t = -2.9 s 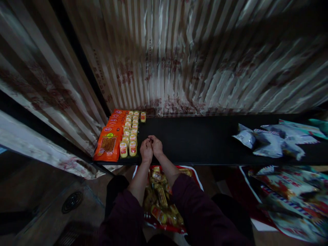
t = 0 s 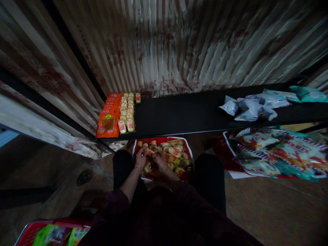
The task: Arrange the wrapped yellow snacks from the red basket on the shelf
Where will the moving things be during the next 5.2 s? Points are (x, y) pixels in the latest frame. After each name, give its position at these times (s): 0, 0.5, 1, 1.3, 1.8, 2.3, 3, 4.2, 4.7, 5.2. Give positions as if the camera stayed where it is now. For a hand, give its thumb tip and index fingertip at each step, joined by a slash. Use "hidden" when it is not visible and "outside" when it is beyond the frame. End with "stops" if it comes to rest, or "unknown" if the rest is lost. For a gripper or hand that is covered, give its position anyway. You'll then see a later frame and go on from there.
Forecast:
left hand: (146, 153)/(147, 147) (146, 154)/(148, 149) (149, 154)/(150, 149) (150, 155)/(151, 150) (153, 152)/(151, 149) (152, 154)/(150, 151) (152, 155)/(150, 151) (152, 152)/(151, 152) stops

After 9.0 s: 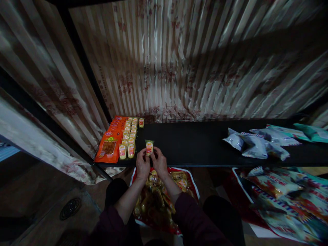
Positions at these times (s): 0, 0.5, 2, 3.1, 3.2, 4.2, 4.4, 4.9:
wrapped yellow snack: (149, 148) (145, 135) (141, 127) (141, 125) (141, 125) (141, 126) stops
left hand: (148, 155)/(147, 150) (145, 140)/(144, 136) (142, 131)/(143, 129) (142, 129)/(142, 127) (142, 129)/(143, 127) (144, 130)/(144, 128) stops
right hand: (152, 153)/(152, 148) (148, 139)/(149, 137) (144, 131)/(143, 130) (144, 123)/(143, 122) (144, 122)/(143, 122) (148, 123)/(146, 125) (147, 124)/(143, 127) (148, 125)/(145, 128)

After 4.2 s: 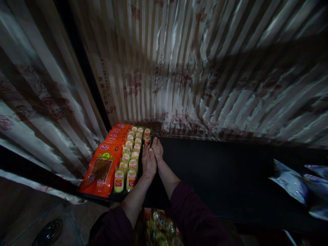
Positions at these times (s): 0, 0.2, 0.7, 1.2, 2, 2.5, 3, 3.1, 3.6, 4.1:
left hand: (150, 150)/(151, 145) (150, 150)/(151, 146) (150, 152)/(151, 148) (149, 163)/(151, 158) (149, 177)/(153, 171) (154, 198)/(157, 185) (158, 230)/(158, 207) (159, 243)/(158, 216) outside/(143, 237) outside/(144, 237)
right hand: (156, 138)/(152, 139) (155, 139)/(149, 142) (156, 141)/(151, 143) (157, 152)/(151, 153) (157, 167)/(150, 167) (157, 183)/(150, 181) (157, 210)/(150, 202) (155, 222)/(148, 213) outside/(142, 244) outside

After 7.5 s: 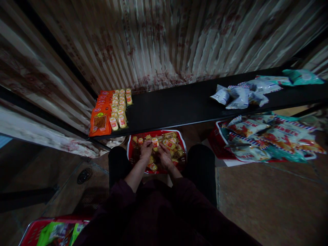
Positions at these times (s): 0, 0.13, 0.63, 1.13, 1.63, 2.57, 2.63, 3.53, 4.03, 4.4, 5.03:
wrapped yellow snack: (155, 144) (155, 144) (155, 143) (154, 144) (153, 146) (153, 146) (153, 146) (155, 145) (155, 144) (152, 139) (142, 120)
right hand: (159, 146)/(157, 142) (159, 146)/(158, 142) (157, 148)/(156, 142) (156, 148)/(156, 143) (154, 149)/(155, 145) (156, 149)/(155, 146) (155, 149)/(155, 146) (159, 149)/(158, 145) (158, 150)/(158, 146) (155, 147)/(156, 142) (144, 125)/(145, 123)

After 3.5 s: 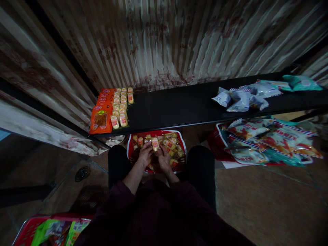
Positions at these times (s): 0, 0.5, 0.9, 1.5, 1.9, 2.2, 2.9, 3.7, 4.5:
wrapped yellow snack: (155, 144) (156, 144) (153, 139) (143, 119) (141, 114) (139, 113) (135, 108) (131, 102) (131, 100)
left hand: (153, 147)/(151, 143) (154, 147)/(152, 143) (151, 142)/(149, 138) (141, 122)/(140, 120) (137, 120)/(138, 116) (136, 120)/(138, 116) (134, 114)/(134, 111) (133, 108)/(133, 104) (134, 106)/(134, 103)
right hand: (159, 149)/(159, 145) (159, 149)/(158, 146) (156, 146)/(157, 142) (146, 124)/(146, 122) (143, 119)/(144, 118) (142, 118)/(142, 116) (138, 114)/(138, 111) (137, 108)/(136, 106) (137, 103)/(137, 101)

